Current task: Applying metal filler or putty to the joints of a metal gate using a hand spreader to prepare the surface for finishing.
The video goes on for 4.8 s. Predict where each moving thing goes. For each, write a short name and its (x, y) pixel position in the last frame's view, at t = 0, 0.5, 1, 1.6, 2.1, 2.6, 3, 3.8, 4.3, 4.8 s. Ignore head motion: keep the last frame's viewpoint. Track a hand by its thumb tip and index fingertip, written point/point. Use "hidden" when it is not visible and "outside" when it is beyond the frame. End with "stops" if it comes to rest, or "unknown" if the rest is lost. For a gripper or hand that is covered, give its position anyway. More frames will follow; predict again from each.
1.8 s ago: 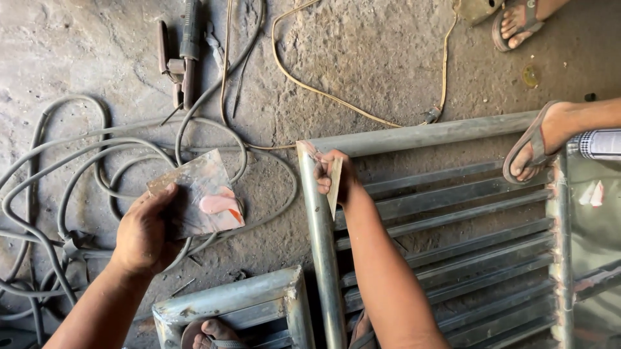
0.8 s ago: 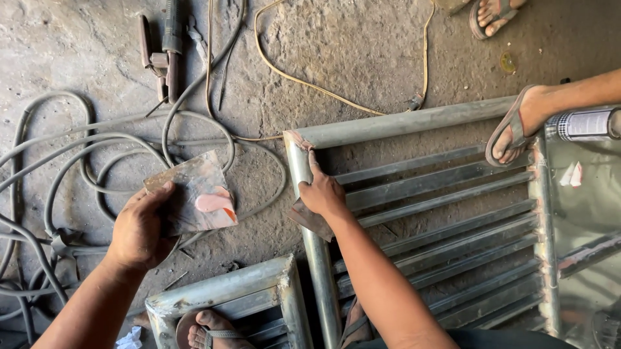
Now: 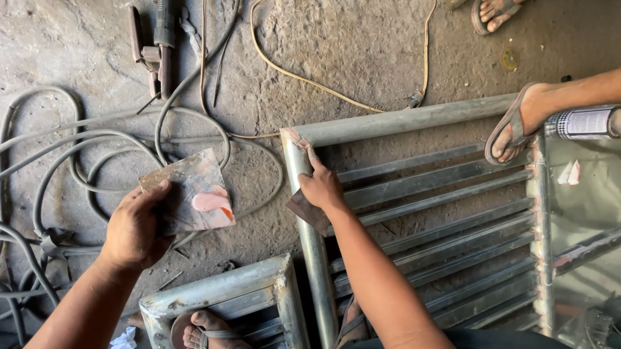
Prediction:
metal mixing plate with pink putty: (190, 193) (193, 191) (194, 192) (194, 193) (202, 184) (194, 174) (179, 178) (168, 184) (177, 182) (178, 183)
flat metal hand spreader: (309, 211) (310, 212) (312, 205) (311, 211) (303, 221) (303, 227) (326, 204) (335, 186) (325, 189) (325, 190)
left hand: (171, 201)/(172, 198) (169, 181)/(169, 188) (172, 181)/(172, 188) (172, 182)/(175, 185) (184, 170)/(189, 176) (171, 159)/(183, 160) (157, 162)/(161, 170) (144, 178)/(145, 182) (153, 176)/(157, 178) (160, 167)/(157, 182)
right hand: (304, 175)/(309, 145) (305, 175)/(309, 144) (307, 175)/(310, 156) (306, 178)/(316, 154) (280, 190)/(286, 196) (279, 194)/(262, 179) (316, 174)/(306, 157) (314, 166)/(321, 170) (313, 164)/(308, 152) (310, 164)/(307, 153)

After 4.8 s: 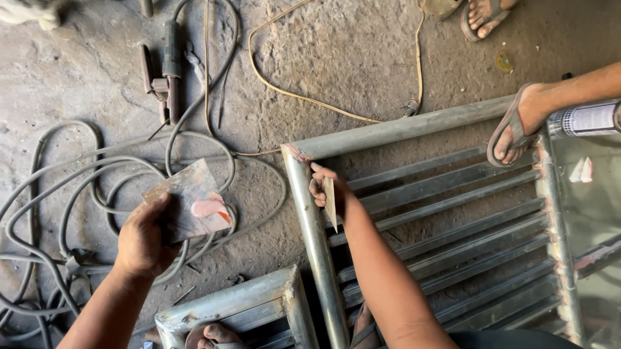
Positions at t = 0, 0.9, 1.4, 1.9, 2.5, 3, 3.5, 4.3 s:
metal mixing plate with pink putty: (189, 202) (221, 189) (213, 186) (208, 186) (213, 186) (219, 185) (213, 189) (216, 189)
flat metal hand spreader: (330, 202) (329, 245) (357, 219) (346, 204) (346, 207) (346, 231) (345, 237) (341, 257)
left hand: (173, 189)/(170, 202) (198, 176)/(211, 171) (194, 178)/(196, 182) (187, 180)/(186, 187) (192, 180)/(194, 186) (198, 177)/(203, 180) (195, 181)/(198, 182) (197, 184)/(200, 186)
right hand: (314, 177)/(310, 166) (290, 219)/(284, 221) (333, 200)/(322, 188) (315, 187)/(320, 201) (316, 188)/(323, 201) (319, 218)/(314, 191) (323, 222)/(316, 188) (321, 231)/(317, 196)

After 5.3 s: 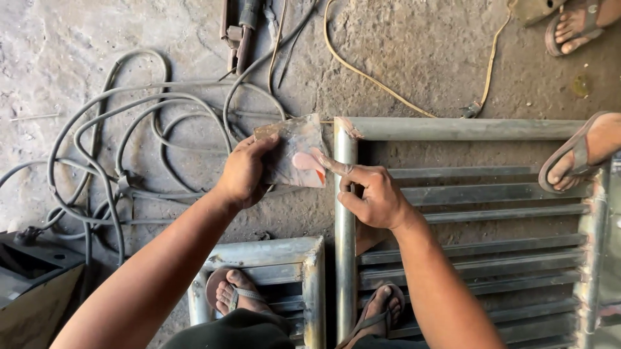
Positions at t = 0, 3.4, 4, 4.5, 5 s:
metal mixing plate with pink putty: (292, 153) hidden hidden hidden (332, 165)
flat metal hand spreader: (369, 236) hidden hidden hidden (444, 262)

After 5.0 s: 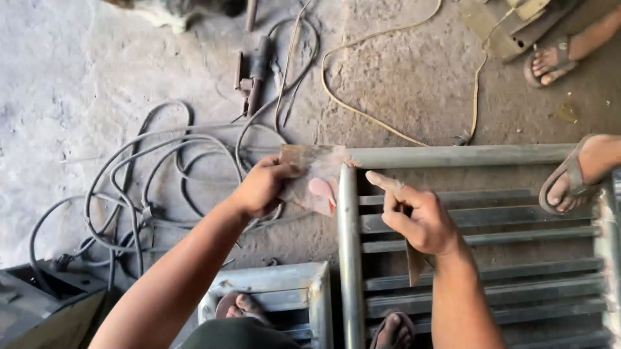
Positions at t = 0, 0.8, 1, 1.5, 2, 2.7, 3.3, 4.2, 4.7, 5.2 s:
metal mixing plate with pink putty: (310, 178) (316, 171) (310, 164) (294, 163) (295, 161) (296, 165) (302, 166) (310, 171) (313, 178) (313, 176)
flat metal hand spreader: (414, 258) (412, 245) (414, 250) (392, 252) (396, 247) (390, 240) (387, 253) (374, 279) (371, 290) (382, 249)
left hand: (300, 170)/(304, 168) (303, 168)/(310, 162) (298, 161)/(303, 156) (281, 159)/(286, 153) (282, 157)/(281, 153) (284, 159)/(281, 159) (291, 159)/(291, 157) (300, 162)/(294, 164) (309, 171)/(314, 167) (303, 173)/(311, 169)
right hand: (383, 211)/(371, 178) (385, 215)/(362, 188) (387, 223)/(370, 211) (370, 223)/(362, 209) (368, 221)/(356, 209) (368, 216)/(354, 210) (369, 224)/(356, 213) (358, 249)/(357, 211) (359, 259)/(356, 224) (363, 210)/(350, 184)

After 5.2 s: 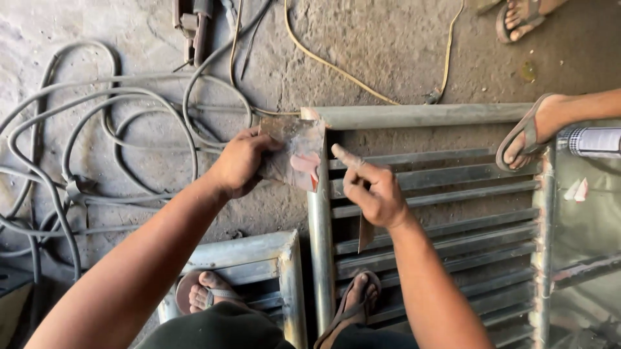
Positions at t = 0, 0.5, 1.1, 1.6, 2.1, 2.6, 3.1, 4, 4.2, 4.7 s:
metal mixing plate with pink putty: (291, 152) (285, 148) (265, 150) (262, 148) (269, 151) (274, 148) (279, 160) (287, 147) (283, 144) (271, 144)
flat metal hand spreader: (366, 231) (362, 233) (363, 239) (361, 241) (352, 239) (369, 234) (376, 223) (387, 236) (380, 247) (358, 245)
left hand: (280, 148)/(289, 143) (279, 141)/(283, 136) (250, 150)/(255, 142) (245, 147)/(234, 147) (253, 149)/(243, 149) (259, 148)/(258, 143) (275, 158)/(276, 153) (282, 145)/(286, 140) (266, 143)/(266, 135) (255, 143)/(257, 136)
right hand: (346, 189)/(333, 161) (344, 194)/(330, 186) (352, 214)/(337, 206) (349, 214)/(350, 219) (343, 214)/(331, 209) (358, 209)/(342, 207) (360, 182)/(347, 156) (358, 208)/(342, 194) (356, 220)/(339, 214) (337, 225)/(330, 210)

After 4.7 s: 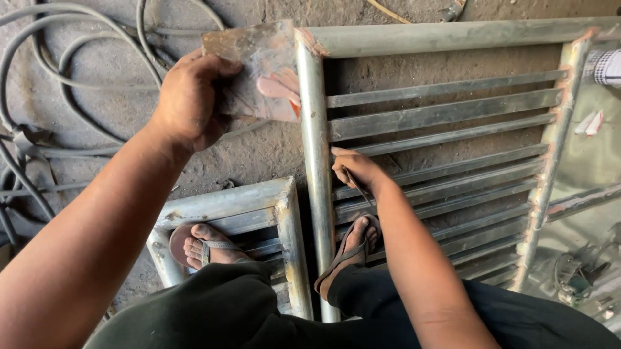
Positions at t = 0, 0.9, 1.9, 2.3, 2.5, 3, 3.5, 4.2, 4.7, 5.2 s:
metal mixing plate with pink putty: (254, 71) (264, 72) (287, 81) (319, 75) (402, 63) (410, 67) (353, 49) (322, 77) (319, 86) (313, 86)
flat metal hand spreader: (359, 187) (368, 176) (363, 225) (502, 203) (547, 234) (504, 184) (409, 204) (357, 205) (355, 218) (355, 225)
left hand: (234, 69)/(235, 59) (246, 67)/(239, 63) (271, 73)/(265, 70) (303, 65)/(313, 54) (400, 40)/(404, 29) (399, 41)/(400, 39) (340, 41)/(340, 46) (307, 73)/(301, 85) (305, 85)/(296, 93) (301, 83)/(294, 90)
right hand: (337, 167)/(329, 150) (342, 159)/(334, 147) (338, 199)/(336, 163) (460, 140)/(453, 100) (494, 171)/(517, 168) (466, 137)/(449, 96) (378, 172)/(370, 167) (337, 185)/(323, 152) (344, 190)/(332, 156) (344, 194)/(329, 161)

